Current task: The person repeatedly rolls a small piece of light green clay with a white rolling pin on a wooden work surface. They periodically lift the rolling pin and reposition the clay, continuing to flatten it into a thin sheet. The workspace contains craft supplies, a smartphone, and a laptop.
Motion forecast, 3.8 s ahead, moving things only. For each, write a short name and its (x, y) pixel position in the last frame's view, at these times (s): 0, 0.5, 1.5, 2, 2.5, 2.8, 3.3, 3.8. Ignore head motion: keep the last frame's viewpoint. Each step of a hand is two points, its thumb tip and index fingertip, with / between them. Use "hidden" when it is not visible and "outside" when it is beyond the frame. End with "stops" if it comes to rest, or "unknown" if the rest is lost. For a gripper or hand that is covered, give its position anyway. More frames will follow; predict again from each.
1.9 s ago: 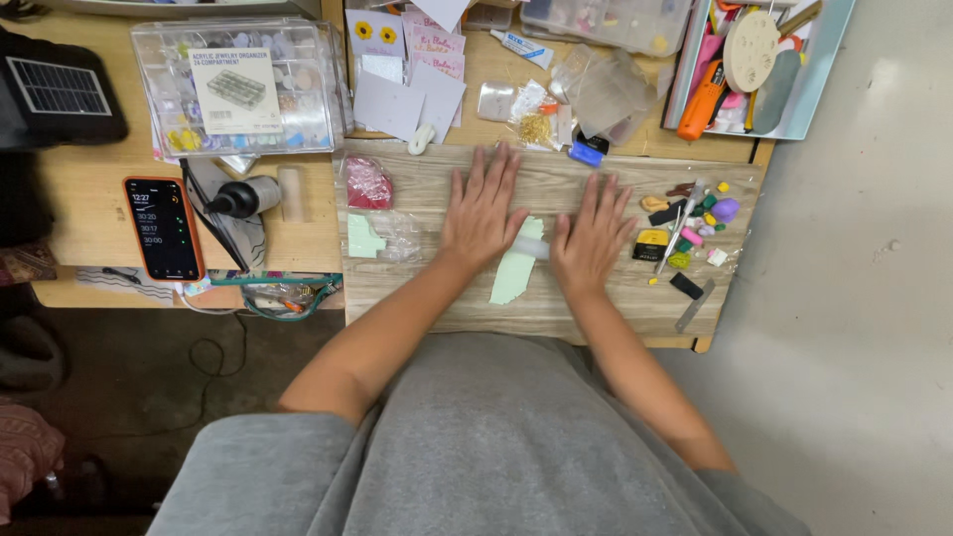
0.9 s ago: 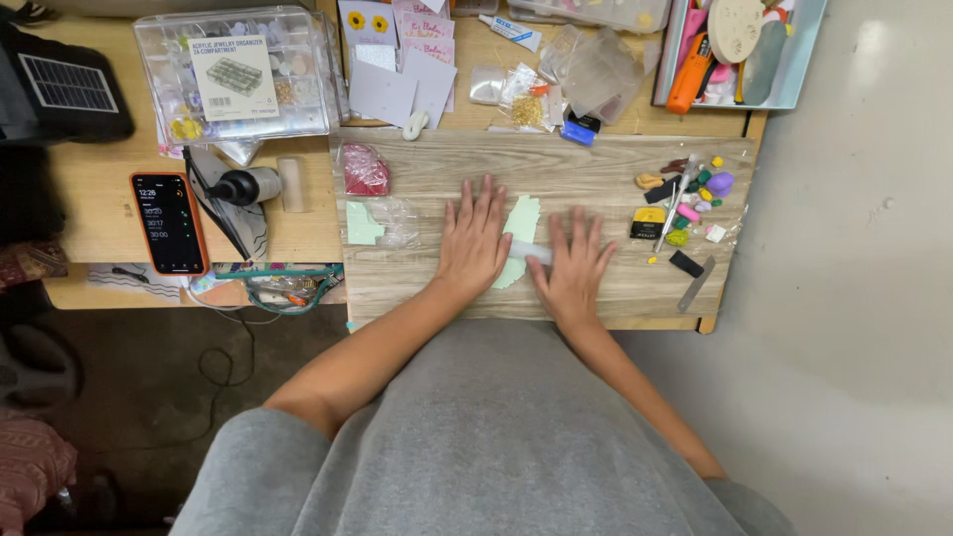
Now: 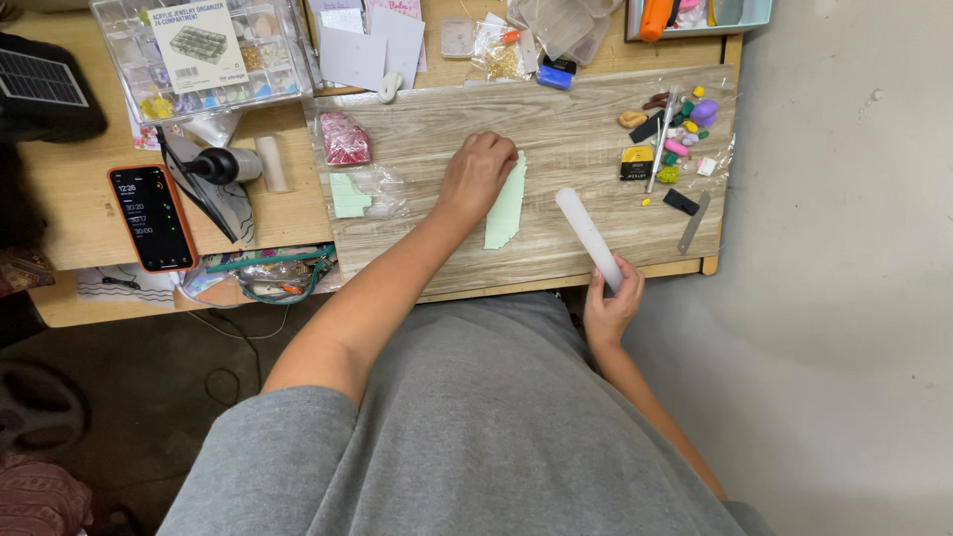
white rolling pin: (591, 241) (582, 240) (586, 200) (577, 202) (563, 227) (575, 226) (510, 224) (502, 211)
light green clay sheet: (506, 203) (506, 199) (507, 208) (507, 219) (505, 221) (507, 225) (497, 220) (497, 220)
left hand: (513, 163)/(510, 157) (510, 157)/(508, 149) (509, 165)/(507, 157) (495, 240)/(498, 235) (499, 252)/(498, 244) (516, 261)/(516, 209) (476, 243)/(458, 190) (471, 172)/(458, 123)
right hand: (596, 270)/(615, 260) (593, 269)/(610, 258) (596, 230)/(614, 216) (590, 232)/(608, 219) (579, 259)/(593, 245) (582, 259)/(599, 246) (545, 245)/(555, 228) (540, 182)/(568, 142)

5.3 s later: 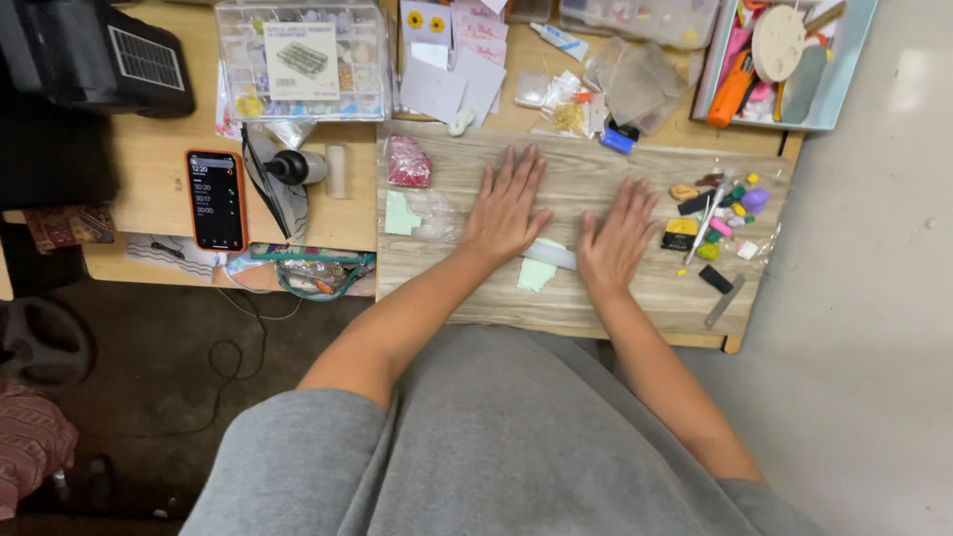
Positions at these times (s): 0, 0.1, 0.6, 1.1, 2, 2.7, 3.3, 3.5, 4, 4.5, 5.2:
white rolling pin: (549, 255) (551, 246) (548, 246) (546, 259) (541, 254) (539, 253) (532, 272) (530, 285) (522, 309) (519, 316) (522, 322)
light green clay sheet: (541, 265) (541, 265) (541, 265) (541, 265) (541, 265) (541, 265) (541, 265) (549, 259) (553, 255) (542, 274) (551, 244)
left hand: (551, 213)/(542, 159) (551, 200)/(539, 148) (544, 194)/(527, 143) (535, 211)/(520, 159) (543, 209)/(525, 154) (547, 221)/(539, 169) (537, 252)/(536, 203) (549, 250)/(559, 223) (551, 234)/(556, 218) (545, 264)/(545, 256) (544, 273)/(541, 264)
right hand: (580, 215)/(621, 179) (595, 210)/(638, 176) (600, 213)/(647, 184) (591, 225)/(632, 195) (586, 228)/(627, 195) (576, 231)/(605, 195) (550, 289)/(561, 262) (554, 300)/(558, 280) (553, 325)/(554, 306) (549, 331)/(553, 314) (557, 338)/(558, 323)

